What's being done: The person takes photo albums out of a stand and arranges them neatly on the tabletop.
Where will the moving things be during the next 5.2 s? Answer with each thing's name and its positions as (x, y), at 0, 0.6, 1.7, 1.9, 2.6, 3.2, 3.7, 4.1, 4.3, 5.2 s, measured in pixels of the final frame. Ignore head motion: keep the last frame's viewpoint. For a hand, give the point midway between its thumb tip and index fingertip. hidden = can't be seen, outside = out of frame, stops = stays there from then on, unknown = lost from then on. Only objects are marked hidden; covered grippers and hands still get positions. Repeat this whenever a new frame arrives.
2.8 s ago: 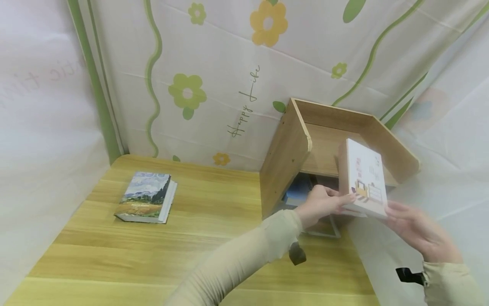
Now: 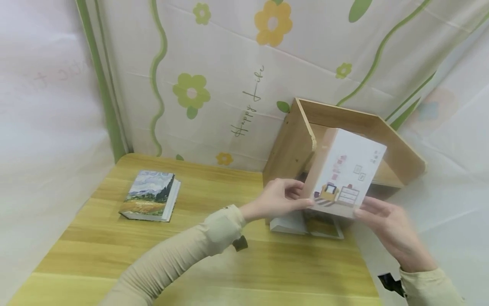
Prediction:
white photo album with room illustration: (345, 173) (328, 174) (306, 170) (301, 171) (273, 173) (258, 181) (251, 185) (245, 188) (242, 189) (233, 197)
left hand: (310, 197) (292, 197) (269, 192) (264, 192) (239, 195) (226, 203) (221, 205) (217, 206) (214, 207) (207, 215)
right hand: (355, 205) (339, 204) (317, 200) (312, 200) (288, 202) (273, 208) (267, 211) (260, 213) (256, 215) (248, 221)

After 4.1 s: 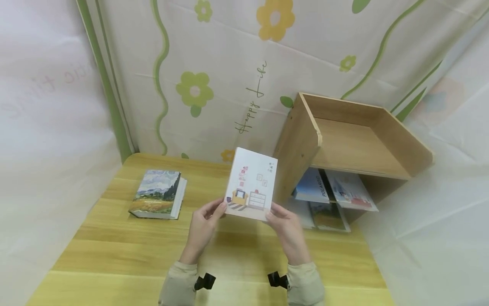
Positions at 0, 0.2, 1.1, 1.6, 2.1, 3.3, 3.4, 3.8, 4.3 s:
white photo album with room illustration: (251, 184) (248, 186) (240, 194) (236, 194) (227, 193) (217, 195) stops
left hand: (224, 203) (221, 204) (214, 212) (212, 214) (204, 213) (197, 211) stops
right hand: (267, 210) (262, 211) (255, 217) (251, 216) (242, 215) (226, 216) (225, 216) stops

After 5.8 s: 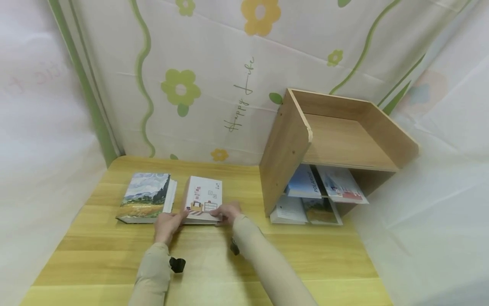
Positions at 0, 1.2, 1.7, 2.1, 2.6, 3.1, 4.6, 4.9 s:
white photo album with room illustration: (203, 199) (194, 196) (193, 197) stops
left hand: (183, 218) (174, 214) (173, 213) (172, 214) (172, 214) (172, 215) (217, 202) (233, 203)
right hand: (212, 215) (205, 215) (206, 215) (206, 216) (206, 216) (206, 216) (240, 217) (255, 217)

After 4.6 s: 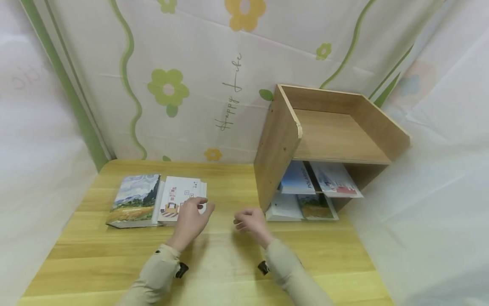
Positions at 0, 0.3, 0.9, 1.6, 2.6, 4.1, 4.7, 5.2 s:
left hand: (209, 203) (225, 203) (251, 208) (273, 206) (284, 192) stops
right hand: (234, 217) (249, 216) (272, 219) (304, 206) (311, 195) (309, 186) stops

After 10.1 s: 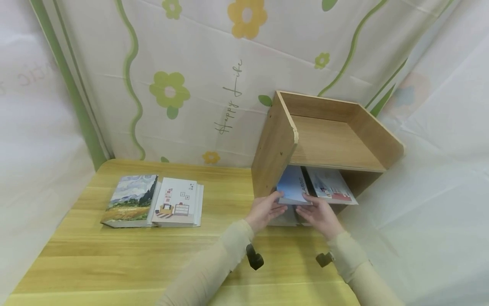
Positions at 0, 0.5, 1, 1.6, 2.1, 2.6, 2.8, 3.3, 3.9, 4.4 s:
blue gradient photo album: (293, 186) (293, 187) (292, 188) (293, 189) (293, 190) (292, 191) (292, 192) (293, 194) (293, 196) (294, 201)
left hand: (283, 196) (283, 198) (282, 198) (285, 204) (285, 206) (286, 209) (287, 210) (286, 211) (283, 213) (284, 220)
right hand: (308, 198) (306, 199) (307, 202) (307, 204) (306, 207) (307, 211) (307, 211) (307, 213) (307, 216) (308, 222)

